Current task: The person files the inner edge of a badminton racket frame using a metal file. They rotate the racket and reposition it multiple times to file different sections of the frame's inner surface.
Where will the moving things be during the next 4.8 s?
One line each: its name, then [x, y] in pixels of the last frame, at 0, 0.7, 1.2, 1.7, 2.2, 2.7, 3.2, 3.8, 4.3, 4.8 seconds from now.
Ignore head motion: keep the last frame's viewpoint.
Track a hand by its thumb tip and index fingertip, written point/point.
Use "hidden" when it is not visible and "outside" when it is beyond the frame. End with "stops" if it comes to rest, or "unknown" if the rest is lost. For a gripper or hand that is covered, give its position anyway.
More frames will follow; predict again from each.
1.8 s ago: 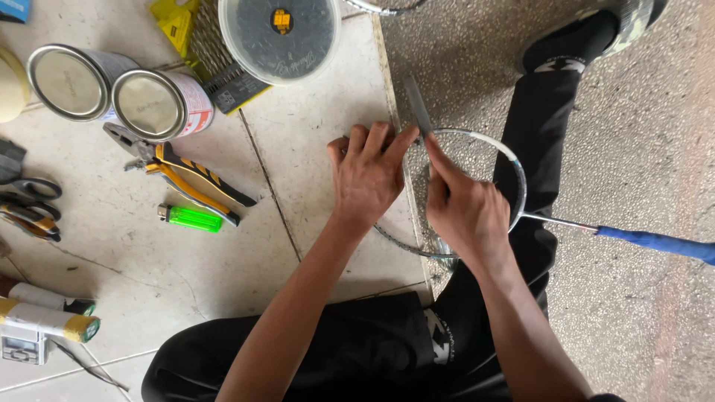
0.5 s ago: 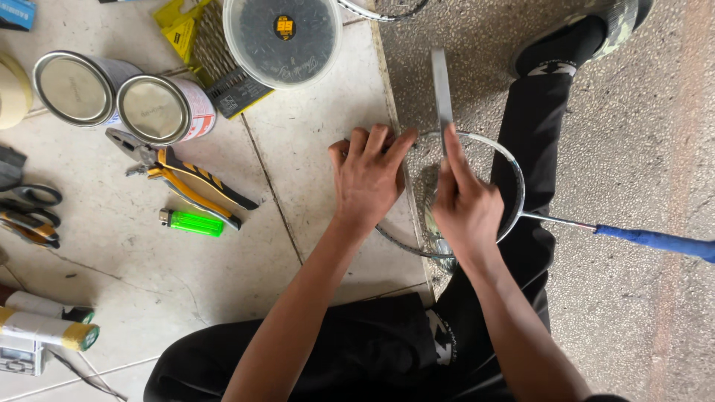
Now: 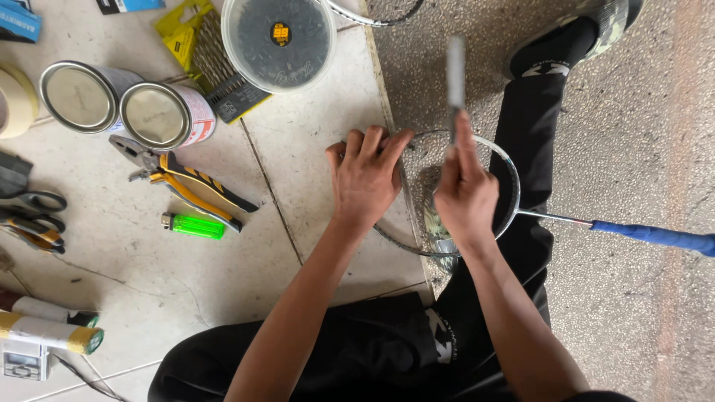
unstrung badminton racket with blue grip: [518, 211] [534, 207] [579, 171] [576, 197] [568, 196] [559, 201] [546, 204] [557, 203] [563, 191] [569, 186]
flat metal file: [456, 87] [490, 90] [520, 309] [435, 100] [435, 100] [422, 176] [411, 165] [431, 168] [404, 148] [427, 180]
left hand: [383, 145]/[407, 135] [411, 258]/[388, 240] [431, 255]/[385, 244] [433, 287]/[384, 265] [429, 285]/[377, 265] [426, 288]/[376, 270] [425, 287]/[377, 270] [423, 285]/[377, 268] [422, 275]/[372, 265] [419, 267]/[366, 260]
right hand: [453, 155]/[456, 116] [474, 127]/[485, 132] [564, 337]/[536, 334] [416, 142]/[435, 134] [415, 149]/[434, 134] [439, 223]/[434, 198] [429, 218]/[414, 186] [445, 222]/[437, 191] [417, 200]/[407, 168] [438, 233]/[428, 202]

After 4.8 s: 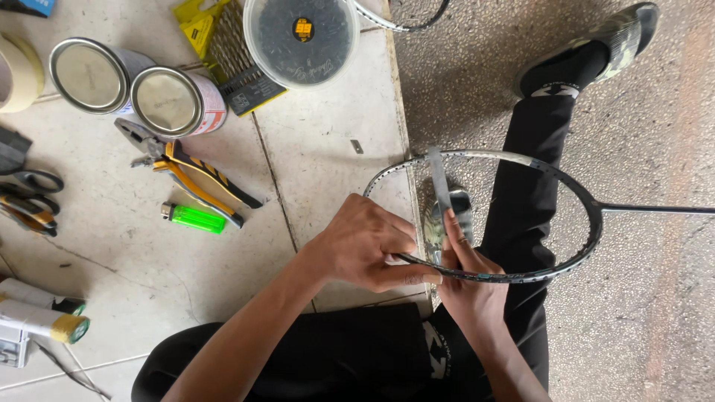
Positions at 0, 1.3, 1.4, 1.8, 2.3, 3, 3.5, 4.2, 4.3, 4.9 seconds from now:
unstrung badminton racket with blue grip: [597, 207] [632, 169] [619, 187] [612, 180] [621, 139] [621, 107] [630, 138] [627, 114] [625, 110] [629, 100]
flat metal file: [441, 190] [456, 136] [474, 141] [462, 120] [440, 183] [416, 120] [461, 191] [424, 136] [422, 117] [428, 133]
left hand: [434, 279]/[378, 267] [431, 238]/[371, 243] [431, 239]/[373, 243] [427, 221]/[389, 233] [414, 210]/[376, 223] [411, 206]/[374, 227] [410, 205]/[387, 217] [411, 190]/[382, 211] [416, 189]/[379, 214] [415, 183]/[378, 209]
right hand: [449, 245]/[442, 213] [455, 197]/[460, 166] [468, 212]/[473, 178] [443, 162]/[456, 161] [457, 242]/[449, 209] [431, 174]/[416, 145] [470, 247]/[470, 221] [439, 195]/[426, 166] [439, 176]/[424, 144] [444, 187]/[434, 173]

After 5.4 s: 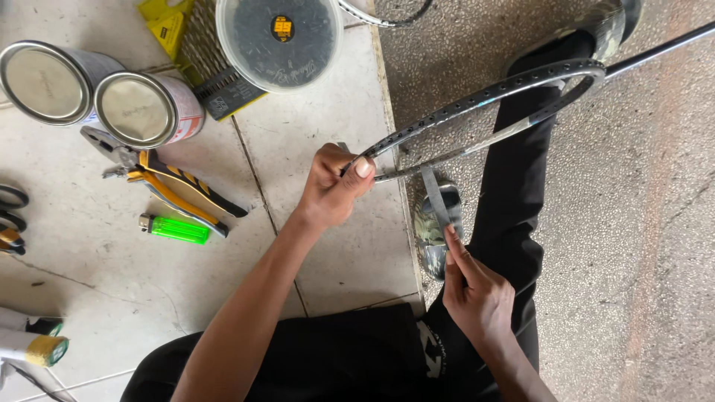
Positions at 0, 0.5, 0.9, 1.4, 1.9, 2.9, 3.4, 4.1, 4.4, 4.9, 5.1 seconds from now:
unstrung badminton racket with blue grip: [603, 71] [589, 42] [575, 38] [564, 28] [588, 52] [618, 95] [560, 57] [533, 48] [525, 46] stops
flat metal file: [437, 203] [413, 114] [440, 196] [459, 146] [431, 124] [424, 167] [457, 115] [479, 111] [470, 107] [437, 200] [431, 194]
left hand: [368, 162]/[342, 187] [381, 142]/[356, 188] [356, 115]/[343, 165] [358, 104]/[345, 158] [368, 135]/[345, 181] [389, 168]/[363, 202] [344, 109]/[345, 159] [409, 185]/[413, 184] [412, 185]/[411, 186] [403, 181]/[417, 179] [401, 181]/[416, 179]
right hand: [452, 253]/[449, 230] [431, 174]/[414, 140] [458, 250]/[446, 220] [472, 211]/[463, 181] [444, 183]/[435, 153] [436, 222]/[426, 194] [443, 155]/[461, 164] [466, 147]/[472, 161] [456, 149]/[466, 164] [445, 257]/[445, 226] [439, 249]/[436, 220]

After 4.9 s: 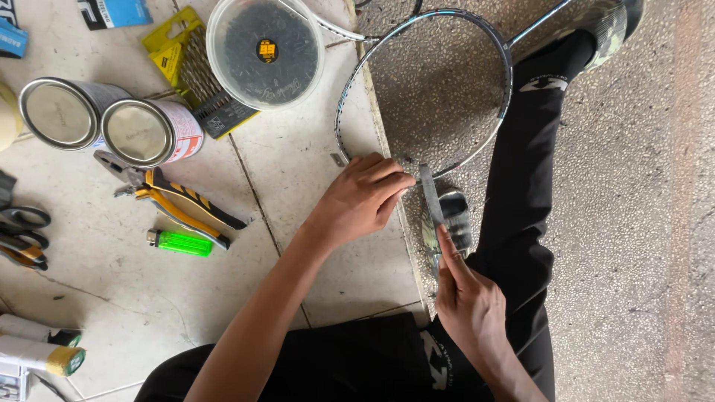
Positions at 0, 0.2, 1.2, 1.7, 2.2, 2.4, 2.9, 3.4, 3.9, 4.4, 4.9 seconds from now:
unstrung badminton racket with blue grip: [508, 46] [508, 46] [515, 46] [510, 50] [513, 53] [517, 53] [515, 55] [525, 107] [544, 106] [538, 92] [535, 103]
flat metal file: [432, 203] [427, 198] [431, 133] [413, 148] [425, 182] [425, 125] [436, 124] [508, 138] [514, 139] [495, 278] [463, 181]
left hand: [397, 186]/[411, 183] [396, 187]/[410, 183] [403, 187]/[402, 189] [404, 187]/[404, 188] [404, 187]/[405, 188] [403, 189]/[404, 189] [403, 189]/[404, 190] [411, 233]/[423, 218] [409, 258]/[413, 266] [442, 258]/[429, 266] [443, 256]/[435, 264]
right hand: [444, 261]/[441, 230] [437, 253]/[432, 224] [439, 196]/[425, 159] [430, 205]/[412, 171] [430, 240]/[423, 206] [432, 195]/[428, 158] [436, 193]/[436, 158] [479, 181]/[482, 209] [487, 201]/[492, 223] [508, 354]/[514, 318] [483, 256]/[478, 226]

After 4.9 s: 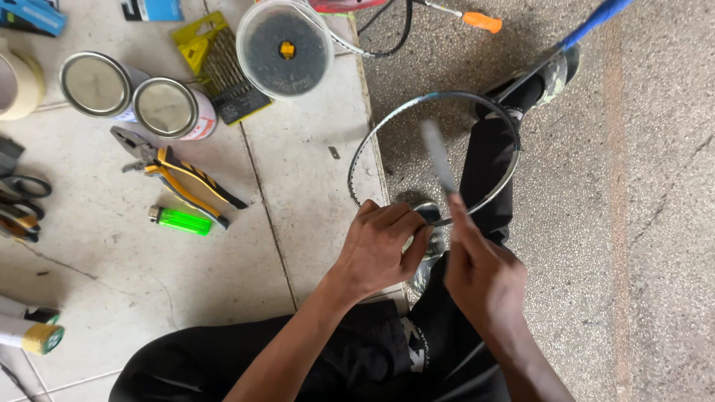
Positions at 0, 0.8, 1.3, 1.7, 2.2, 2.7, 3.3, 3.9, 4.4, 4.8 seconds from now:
unstrung badminton racket with blue grip: [495, 103] [496, 123] [483, 151] [473, 163] [488, 136] [475, 131] [469, 149] [452, 110] [461, 108] [466, 94]
flat metal file: [441, 165] [474, 219] [456, 183] [438, 159] [492, 148] [464, 132] [440, 232] [460, 220] [438, 257] [410, 179]
left hand: [425, 227]/[418, 235] [417, 218]/[402, 233] [402, 216]/[390, 235] [404, 228]/[394, 243] [391, 235]/[386, 250] [387, 225]/[379, 247] [373, 205]/[362, 219] [395, 225]/[381, 235] [405, 233]/[392, 243] [406, 232]/[395, 243]
right hand: [457, 229]/[453, 200] [484, 297]/[488, 265] [463, 269]/[468, 236] [454, 237]/[453, 203] [461, 219]/[483, 180] [436, 202]/[449, 172] [457, 291]/[458, 264] [471, 299]/[477, 261] [454, 319]/[453, 290] [424, 243]/[423, 211]

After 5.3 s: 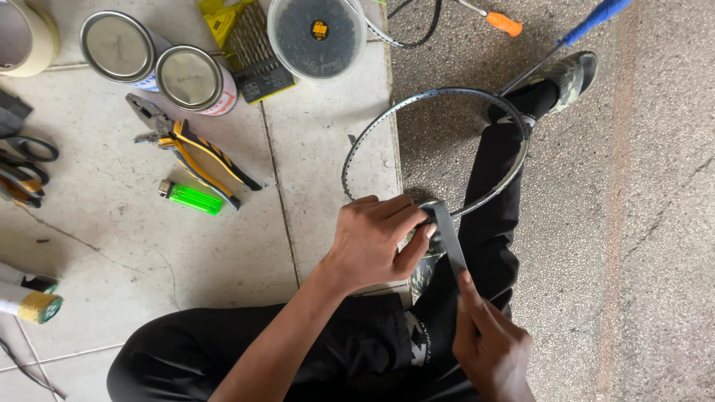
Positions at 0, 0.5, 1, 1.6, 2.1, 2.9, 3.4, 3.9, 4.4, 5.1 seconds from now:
unstrung badminton racket with blue grip: [499, 96] [500, 98] [507, 93] [520, 129] [601, 251] outside outside [563, 375] [487, 280] [485, 268]
flat metal file: [452, 246] [469, 220] [481, 210] [530, 113] [656, 193] outside outside [556, 187] [464, 170] [446, 166]
left hand: [430, 224]/[418, 230] [428, 215]/[413, 223] [422, 220]/[417, 225] [410, 230]/[403, 240] [436, 378]/[379, 357] outside outside [419, 304]/[399, 262] [420, 180]/[410, 176] [432, 184]/[407, 183]
right hand: [463, 296]/[466, 278] [477, 290]/[484, 262] [486, 286]/[491, 251] [511, 198]/[525, 154] [523, 298]/[541, 278] outside/[574, 396] outside [517, 277]/[521, 282] [459, 191]/[468, 228] [477, 189]/[468, 174]

